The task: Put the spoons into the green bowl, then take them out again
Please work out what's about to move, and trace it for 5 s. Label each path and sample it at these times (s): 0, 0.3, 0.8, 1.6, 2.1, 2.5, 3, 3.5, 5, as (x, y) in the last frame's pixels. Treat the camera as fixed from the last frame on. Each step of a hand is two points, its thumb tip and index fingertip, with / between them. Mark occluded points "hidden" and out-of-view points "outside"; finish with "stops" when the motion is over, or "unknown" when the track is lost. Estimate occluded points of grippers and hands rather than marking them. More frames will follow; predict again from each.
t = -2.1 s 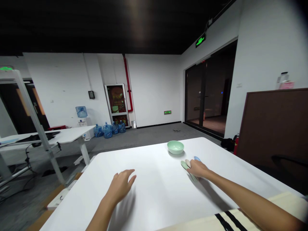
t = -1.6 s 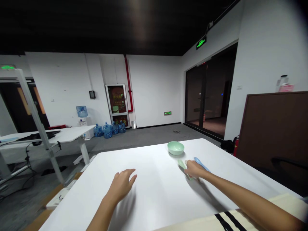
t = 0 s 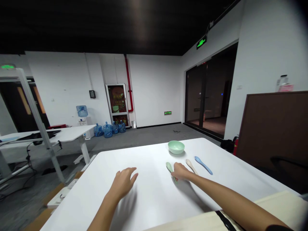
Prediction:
beige plastic spoon: (192, 167) (192, 167) (192, 167) (192, 167) (192, 167) (194, 168) (197, 158) (215, 160) hidden
right hand: (174, 178)/(177, 179) (174, 178)/(177, 179) (172, 163)/(178, 166) (193, 165)/(194, 157) (192, 161)/(194, 161) (193, 169)/(195, 167) (198, 163)/(200, 163) (217, 164)/(217, 163) (205, 164)/(207, 164)

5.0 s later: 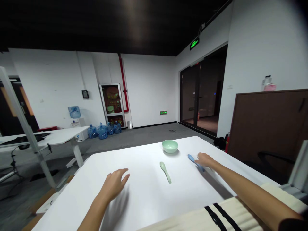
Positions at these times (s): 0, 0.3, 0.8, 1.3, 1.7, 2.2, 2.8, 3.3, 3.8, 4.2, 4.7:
blue plastic spoon: (195, 162) (195, 162) (185, 160) (184, 166) (185, 167) stops
right hand: (197, 161)/(200, 161) (198, 166)/(198, 163) (189, 164)/(192, 166) (189, 171)/(190, 172) (188, 172)/(190, 173) (184, 164)/(188, 164) (182, 160)/(184, 151) (182, 161)/(184, 153) (188, 154)/(190, 152) (202, 159)/(205, 159) (210, 166)/(209, 163)

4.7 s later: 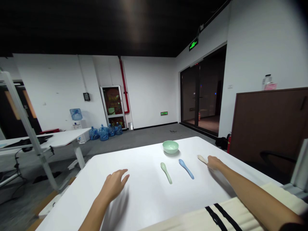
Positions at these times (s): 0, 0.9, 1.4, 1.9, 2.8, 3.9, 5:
beige plastic spoon: (205, 162) (176, 157) (165, 162) (157, 173) (192, 157) (202, 164) (201, 163)
right hand: (211, 166)/(209, 163) (178, 160)/(181, 162) (169, 167)/(170, 170) (162, 178)/(162, 179) (195, 161)/(197, 163) (207, 168)/(205, 166) (198, 159)/(200, 160)

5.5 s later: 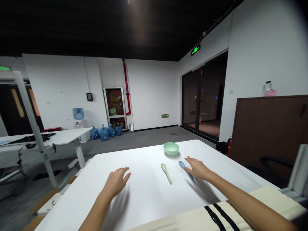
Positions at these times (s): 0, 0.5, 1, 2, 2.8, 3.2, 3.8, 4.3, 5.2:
beige plastic spoon: (201, 166) (201, 166) (201, 166) (173, 148) stops
right hand: (184, 168)/(185, 159) (190, 160)/(191, 157) (203, 170)/(205, 167) (175, 149)/(177, 148) (174, 148)/(177, 150) (181, 153)/(183, 150) (183, 163)/(184, 158) (179, 151)/(181, 150) (173, 151)/(175, 149)

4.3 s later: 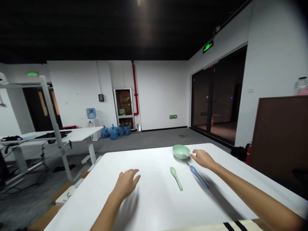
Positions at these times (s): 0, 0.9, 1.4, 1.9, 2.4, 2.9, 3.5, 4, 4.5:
beige plastic spoon: (186, 154) (184, 153) (192, 149) (213, 168) (216, 171) stops
right hand: (191, 154)/(192, 153) (183, 153)/(185, 152) (195, 151)/(199, 154) (217, 172)/(217, 171) (222, 178)/(221, 176) (222, 178)/(221, 175) (215, 170)/(218, 170) (193, 168)/(193, 156) (193, 170)/(191, 161)

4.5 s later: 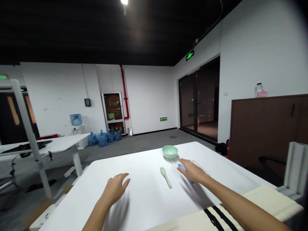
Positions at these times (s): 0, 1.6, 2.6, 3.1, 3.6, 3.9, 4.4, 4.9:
green plastic spoon: (166, 177) (166, 177) (166, 177) (165, 175) (165, 173) (176, 162) (202, 167) (203, 169)
beige plastic spoon: (199, 167) (171, 163) (160, 179) stops
right hand: (179, 168)/(178, 160) (173, 167)/(176, 169) (165, 186)/(162, 178) unknown

